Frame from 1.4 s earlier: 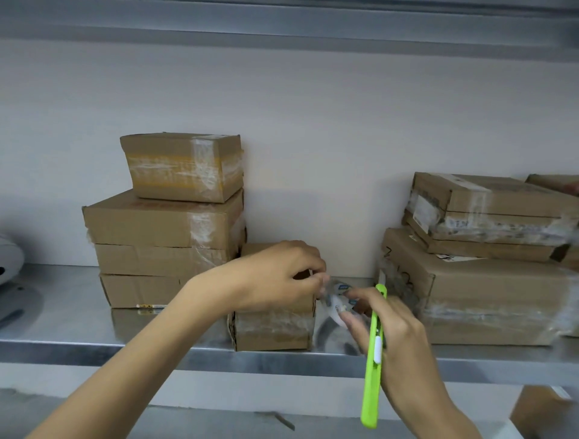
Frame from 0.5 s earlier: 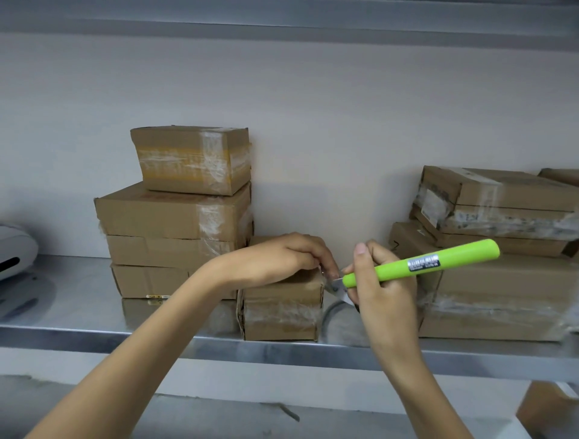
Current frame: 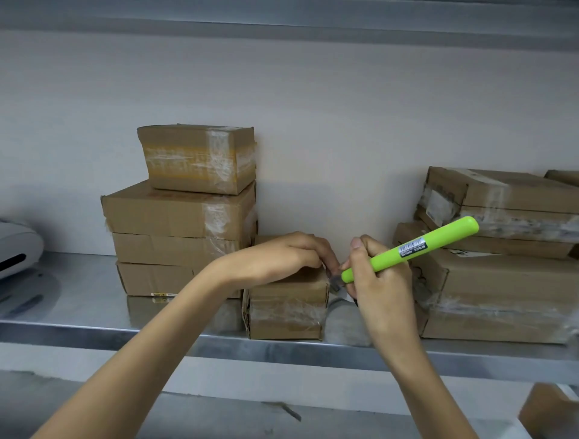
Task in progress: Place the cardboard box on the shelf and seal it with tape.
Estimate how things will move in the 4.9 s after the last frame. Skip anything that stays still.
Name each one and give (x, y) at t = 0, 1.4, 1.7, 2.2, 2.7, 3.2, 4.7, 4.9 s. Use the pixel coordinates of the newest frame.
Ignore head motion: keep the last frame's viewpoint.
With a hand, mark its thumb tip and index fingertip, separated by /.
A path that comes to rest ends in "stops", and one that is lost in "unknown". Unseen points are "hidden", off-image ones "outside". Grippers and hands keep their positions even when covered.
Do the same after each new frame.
small cardboard box with scribbled label: (287, 300) (291, 300) (286, 301) (290, 311) (290, 311) (290, 311) (288, 285) (291, 288)
roll of clear tape: (341, 290) (349, 288) (345, 282) (343, 262) (379, 230) (385, 212) (372, 281) (372, 281)
green utility knife: (409, 250) (385, 327) (377, 317) (372, 320) stops
left hand: (312, 264)/(339, 271) (339, 264)/(344, 272) (338, 264)/(343, 271) (361, 251)/(350, 249) (370, 223)/(356, 225) (325, 222)/(324, 218) (312, 285)/(307, 258) (304, 280)/(300, 253)
right hand: (355, 240)/(352, 272) (383, 298)/(372, 269) (370, 278)/(362, 266) (351, 263)/(350, 243) (351, 236)/(361, 199) (358, 222)/(350, 208) (330, 304)/(321, 264) (318, 297)/(320, 254)

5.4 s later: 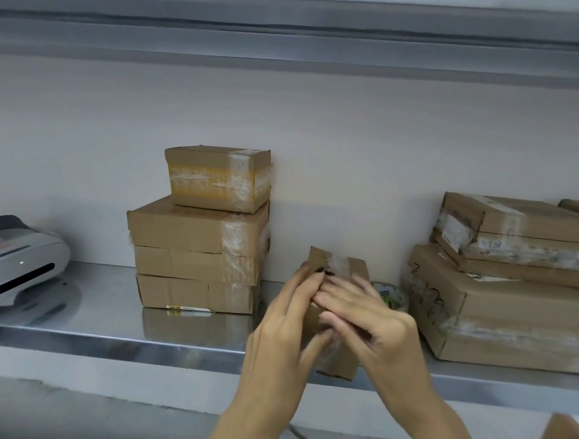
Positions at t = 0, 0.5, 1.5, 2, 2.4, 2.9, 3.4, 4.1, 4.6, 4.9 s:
small cardboard box with scribbled label: (333, 308) (334, 309) (318, 303) (323, 314) (336, 321) (381, 422) outside (260, 430) (257, 423) (257, 423)
left hand: (335, 328)/(330, 270) (331, 335)/(302, 298) (334, 322)/(305, 300) (334, 332)/(319, 279) (302, 318)/(286, 264) outside/(320, 361) outside outside/(229, 432) outside/(220, 427) outside
right hand: (321, 311)/(314, 287) (347, 330)/(345, 289) (343, 317)/(350, 281) (330, 313)/(335, 294) (379, 314)/(380, 290) (491, 413)/(468, 358) outside (281, 419)/(286, 412) outside outside

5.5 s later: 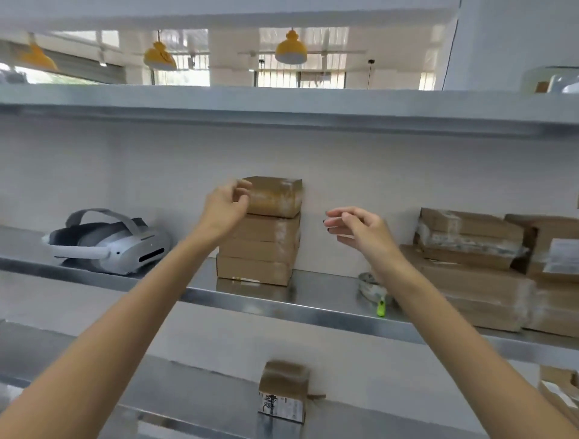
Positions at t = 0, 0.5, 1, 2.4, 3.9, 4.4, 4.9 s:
cardboard box with yellow tape: (271, 196) (272, 194) (358, 227) (348, 253) (332, 275) stops
roll of clear tape: (372, 287) (372, 287) (372, 287) (372, 287) (377, 284) (373, 258) (381, 246)
left hand: (242, 195)/(250, 185) (253, 195)/(249, 185) (329, 227)/(330, 211) (317, 253)/(315, 241) (307, 285)/(311, 259) (313, 290)/(319, 266) (319, 283)/(326, 264)
right hand: (345, 215)/(328, 216) (301, 202)/(291, 188) (392, 245)/(395, 217) (383, 259)/(383, 242) (384, 293)/(378, 287) (378, 265)/(381, 270) (380, 258)/(384, 259)

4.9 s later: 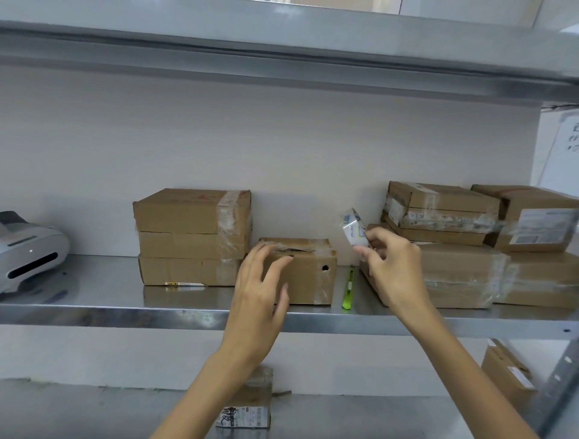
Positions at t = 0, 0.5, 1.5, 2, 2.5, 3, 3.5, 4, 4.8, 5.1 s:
roll of clear tape: (355, 231) (363, 279) (340, 320) (338, 312) (343, 309) (340, 293) (338, 298) (339, 298) (340, 302) (339, 304)
left hand: (282, 283)/(289, 259) (352, 268)/(348, 256) (330, 240)/(321, 234) (327, 221)/(319, 216) (323, 222)/(318, 218) (318, 226)/(314, 222) (322, 240)/(319, 233) (315, 233)/(322, 230) (334, 249)/(328, 245) (315, 224)/(325, 228)
right hand: (354, 246)/(359, 246) (349, 296)/(356, 297) (335, 303)/(319, 341) (339, 292)/(326, 324) (335, 288)/(324, 317) (334, 268)/(323, 296) (332, 271)/(322, 298) (332, 268)/(317, 288) (332, 273)/(318, 296) (333, 274)/(315, 298)

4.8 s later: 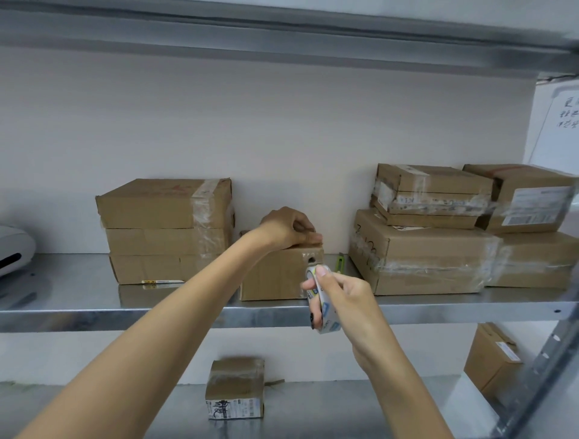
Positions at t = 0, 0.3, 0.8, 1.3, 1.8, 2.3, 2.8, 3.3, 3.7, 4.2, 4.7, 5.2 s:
cardboard box with yellow tape: (281, 268) (281, 268) (279, 268) (281, 262) (292, 266) (266, 268) (268, 269) (270, 280) (268, 284) (272, 284) (269, 281) (284, 276)
roll of clear tape: (322, 298) (321, 300) (323, 293) (346, 259) (366, 303) (334, 275) (333, 310) (326, 309) (326, 307) (330, 311) (326, 307) (329, 234)
left hand: (321, 237)/(314, 233) (300, 212)/(310, 216) (316, 240)/(316, 232) (315, 220)/(313, 234) (325, 224)/(315, 245) (295, 216)/(290, 249) (291, 218)/(288, 249) (295, 237)/(306, 233) (299, 251)/(296, 238) (307, 259)/(292, 259) (281, 284)/(315, 251) (298, 252)/(315, 227)
right hand: (317, 265)/(302, 289) (318, 266)/(299, 292) (324, 266)/(302, 285) (355, 238)/(340, 255) (356, 260)/(352, 292) (345, 250)/(322, 265) (334, 271)/(319, 300) (327, 266)/(309, 292) (328, 264)/(309, 288) (326, 268)/(309, 296) (327, 261)/(307, 289) (347, 221)/(327, 241)

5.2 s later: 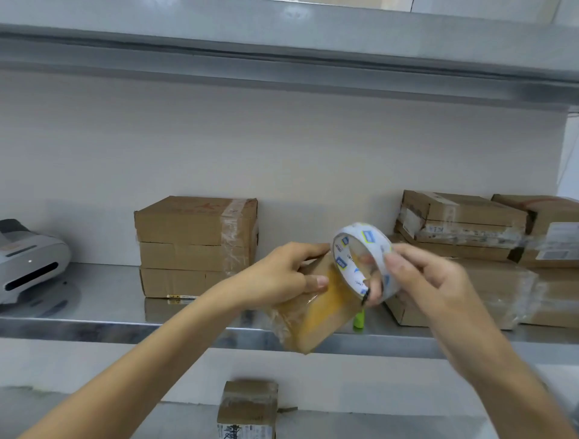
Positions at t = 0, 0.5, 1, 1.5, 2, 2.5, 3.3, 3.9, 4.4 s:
cardboard box with yellow tape: (316, 303) (308, 303) (308, 304) (309, 308) (324, 304) (307, 307) (303, 320) (307, 308) (302, 309)
roll of clear tape: (365, 264) (367, 270) (377, 308) (375, 310) (368, 253) (384, 299) (383, 322) (360, 257) (343, 247)
left hand: (325, 277)/(344, 253) (308, 266)/(313, 245) (303, 263)/(318, 250) (338, 274)/(322, 279) (331, 287)/(349, 261) (304, 290)/(311, 266) (331, 288)/(330, 286) (310, 286)/(318, 244) (297, 280)/(310, 245)
right hand: (384, 253)/(362, 271) (356, 229)/(355, 265) (366, 268)/(361, 299) (366, 268)/(359, 297) (391, 230)/(376, 258) (362, 256)/(389, 291) (351, 288)/(373, 315) (364, 233)/(368, 262) (323, 207)/(330, 234)

